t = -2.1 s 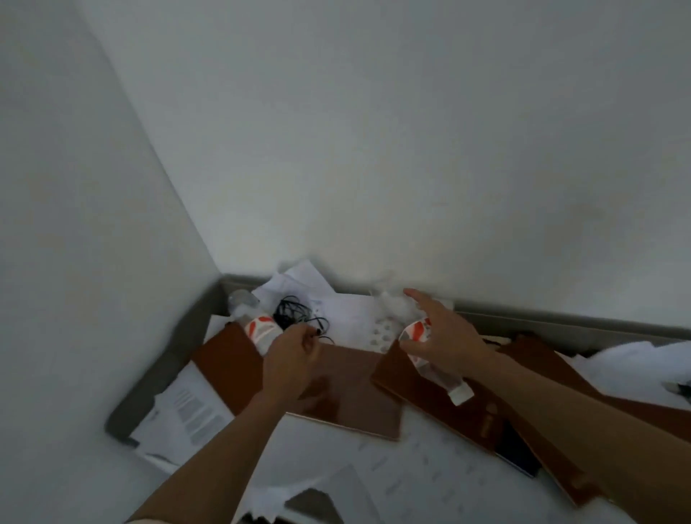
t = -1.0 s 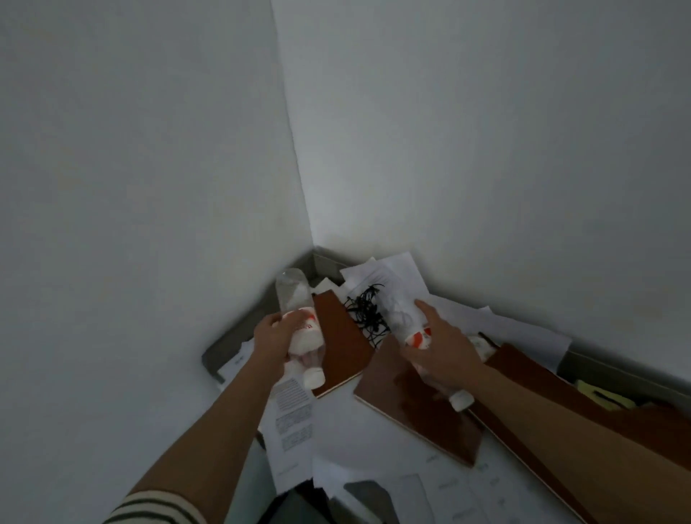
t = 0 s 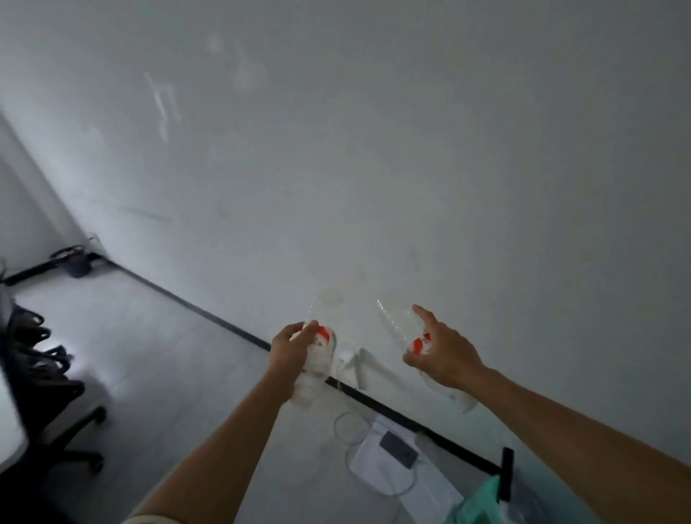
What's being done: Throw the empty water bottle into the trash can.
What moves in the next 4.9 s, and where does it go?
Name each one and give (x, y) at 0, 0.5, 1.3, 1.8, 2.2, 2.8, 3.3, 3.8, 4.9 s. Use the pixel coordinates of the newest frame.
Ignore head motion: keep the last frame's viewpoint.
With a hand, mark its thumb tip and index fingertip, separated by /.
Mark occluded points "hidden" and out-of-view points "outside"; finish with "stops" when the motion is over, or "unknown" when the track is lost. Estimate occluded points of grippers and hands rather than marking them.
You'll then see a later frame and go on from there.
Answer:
clear plastic water bottle with red and white label: (320, 347) (143, 348) (26, 291) (38, 252) (28, 238) (13, 218) (2, 209) outside outside
clear plastic water bottle with red and white label: (420, 345) (233, 317) (102, 271) (97, 242) (76, 223) (58, 209) (38, 203) (24, 200) (34, 210)
left hand: (316, 324)/(314, 329) (139, 332)/(143, 338) (19, 285)/(23, 290) (35, 247)/(37, 251) (24, 235)/(25, 240) (9, 214)/(10, 218) outside outside outside
right hand: (401, 353)/(414, 304) (215, 328)/(221, 292) (86, 276)/(88, 255) (85, 245)/(88, 229) (66, 225)/(66, 212) (49, 210)/(51, 200) (31, 202)/(30, 195) (17, 200)/(17, 194) (23, 206)/(31, 204)

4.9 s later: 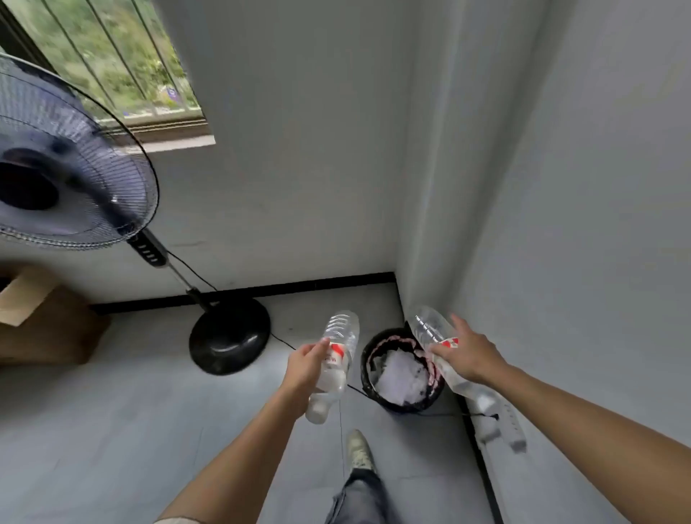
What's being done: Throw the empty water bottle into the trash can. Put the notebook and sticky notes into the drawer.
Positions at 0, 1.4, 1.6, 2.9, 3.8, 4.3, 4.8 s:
clear plastic water bottle with red and white label: (335, 361) (386, 365) (384, 362) (384, 362) hidden hidden hidden
clear plastic water bottle with red and white label: (448, 353) (408, 381) (404, 381) (404, 381) hidden hidden hidden
left hand: (327, 340)/(331, 352) (386, 360)/(380, 361) (376, 355)/(374, 356) (474, 327)/(481, 325) unknown
right hand: (428, 344)/(451, 315) (401, 371)/(417, 365) (405, 368)/(415, 363) (520, 427)/(541, 429) unknown

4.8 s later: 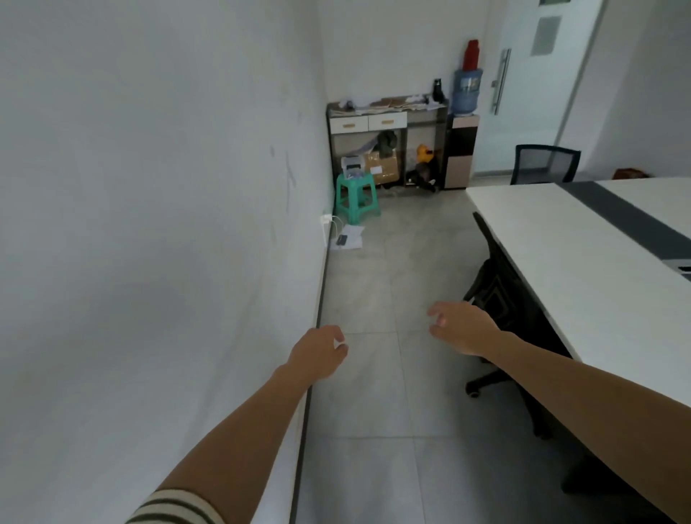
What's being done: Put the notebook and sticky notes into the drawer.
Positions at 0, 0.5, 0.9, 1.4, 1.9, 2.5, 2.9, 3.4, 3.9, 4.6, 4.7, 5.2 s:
white-front drawer with orange handle: (388, 121) (388, 121) (388, 121) (388, 121) (388, 121) (388, 121) (388, 121) (388, 121) (388, 121) (385, 135) (386, 137) (391, 143)
left hand: (344, 347)/(340, 347) (352, 216)/(349, 218) (385, 176)/(382, 179) (384, 148)/(382, 150) (394, 127)/(393, 129) (390, 115)/(388, 118) (388, 107)/(387, 109) (388, 105)/(388, 107) (380, 107)/(378, 108) (378, 112)/(374, 113) (378, 112)/(374, 112) (376, 113)/(375, 120)
right hand: (431, 326)/(429, 315) (409, 215)/(411, 212) (427, 175)/(429, 174) (414, 146)/(415, 145) (421, 125)/(422, 125) (410, 113)/(410, 113) (407, 104)/(407, 105) (405, 106)/(406, 107) (396, 113)/(397, 114) (393, 123)/(392, 126) stops

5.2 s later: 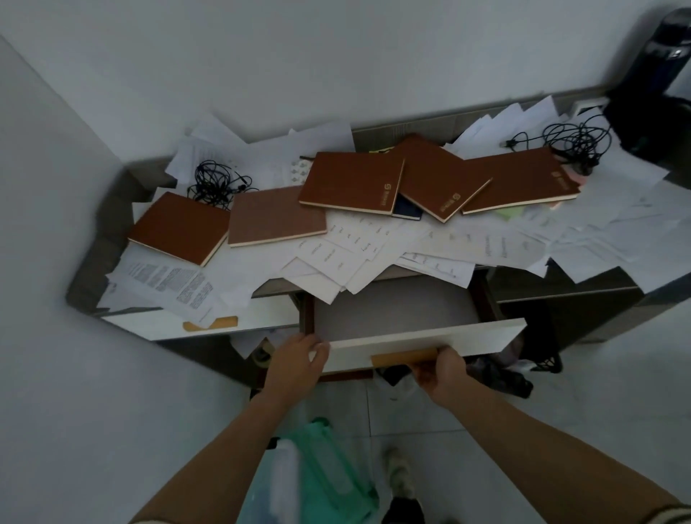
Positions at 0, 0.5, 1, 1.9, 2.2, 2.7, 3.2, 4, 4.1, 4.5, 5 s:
white-front drawer with orange handle: (408, 348) (411, 366) (391, 344) stops
brown notebook with gold logo: (353, 182) (353, 182) (353, 182) (353, 182) (352, 182) (386, 139) (391, 204) (377, 220) (361, 223) (374, 209) (378, 209)
brown notebook with gold logo: (438, 178) (438, 178) (438, 178) (438, 178) (438, 178) (438, 178) (446, 177) (398, 147) (390, 189) (377, 201) (378, 201)
left hand: (328, 344)/(323, 352) (326, 382)/(324, 381) (359, 351)/(352, 326) (366, 239)/(355, 230) (365, 240)/(353, 229) (353, 137)/(336, 120) (381, 196)/(377, 206) (340, 192)/(364, 200) (331, 192)/(363, 200) (335, 188)/(360, 197) (351, 190)/(364, 204)
right hand: (437, 352)/(427, 347) (442, 381)/(434, 380) (466, 344)/(463, 352) (388, 164)/(413, 149) (377, 177)/(395, 152) (404, 89)/(402, 96) (431, 146)/(442, 140) (415, 124)/(410, 140) (404, 159)/(406, 169) (388, 183)/(400, 186) (461, 175)/(467, 157)

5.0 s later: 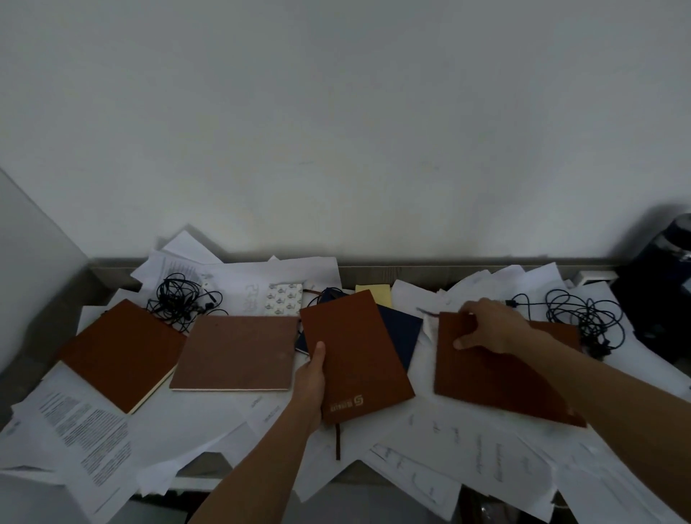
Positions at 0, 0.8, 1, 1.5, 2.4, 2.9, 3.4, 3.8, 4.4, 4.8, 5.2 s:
brown notebook with gold logo: (354, 365) (367, 409) (370, 407) (346, 240) (329, 452) outside hidden hidden hidden hidden hidden
brown notebook with gold logo: (356, 355) (366, 400) (368, 400) (349, 248) (332, 445) outside hidden hidden hidden hidden hidden
brown notebook with gold logo: (507, 365) (358, 343) (353, 352) (355, 306) (337, 432) outside outside outside stops
navy blue notebook: (395, 332) (395, 332) (395, 332) (395, 332) (395, 332) (395, 332) (395, 332) (395, 332) (395, 332) (349, 341) (255, 309)
left hand: (325, 343)/(339, 356) (301, 338)/(335, 347) (318, 337)/(336, 347) (341, 320)/(332, 297) (221, 388)/(266, 433) outside outside outside (267, 404)/(261, 384) (263, 411)/(256, 388) (230, 383)/(229, 386)
right hand: (453, 344)/(461, 317) (361, 308)/(369, 295) (355, 320)/(371, 297) (376, 288)/(368, 262) (338, 393)/(334, 401) outside (301, 498)/(313, 498) outside/(327, 518) (367, 359)/(379, 333) (367, 350)/(388, 307) (328, 277)/(337, 272)

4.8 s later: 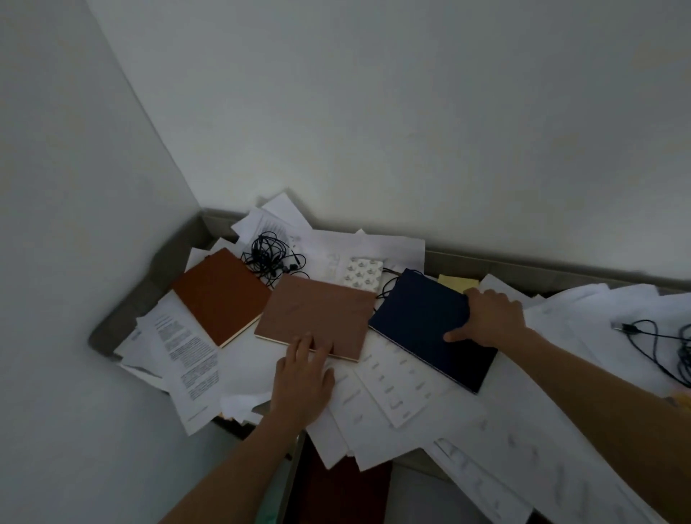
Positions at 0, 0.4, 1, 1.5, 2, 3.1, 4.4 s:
navy blue notebook: (436, 327) (385, 279) (240, 300) (194, 297) (194, 297) (204, 345) (126, 472)
glossy pinkish-brown notebook: (316, 317) (316, 317) (316, 317) (316, 317) hidden (313, 376) hidden
plain orange-brown notebook: (221, 296) (221, 296) (221, 293) (213, 237) (302, 287) (325, 326) (356, 347)
left hand: (331, 374)/(326, 351) (305, 341)/(303, 343) (215, 313)/(197, 313) (183, 248)/(185, 239) (265, 295)/(269, 300) (273, 341)/(252, 308) (305, 292)/(316, 296)
right hand: (441, 341)/(470, 302) (419, 258)/(428, 255) (329, 300)/(332, 278) (330, 300)/(335, 280) (329, 287)/(331, 281) (300, 309)/(324, 294) (352, 325)/(363, 315)

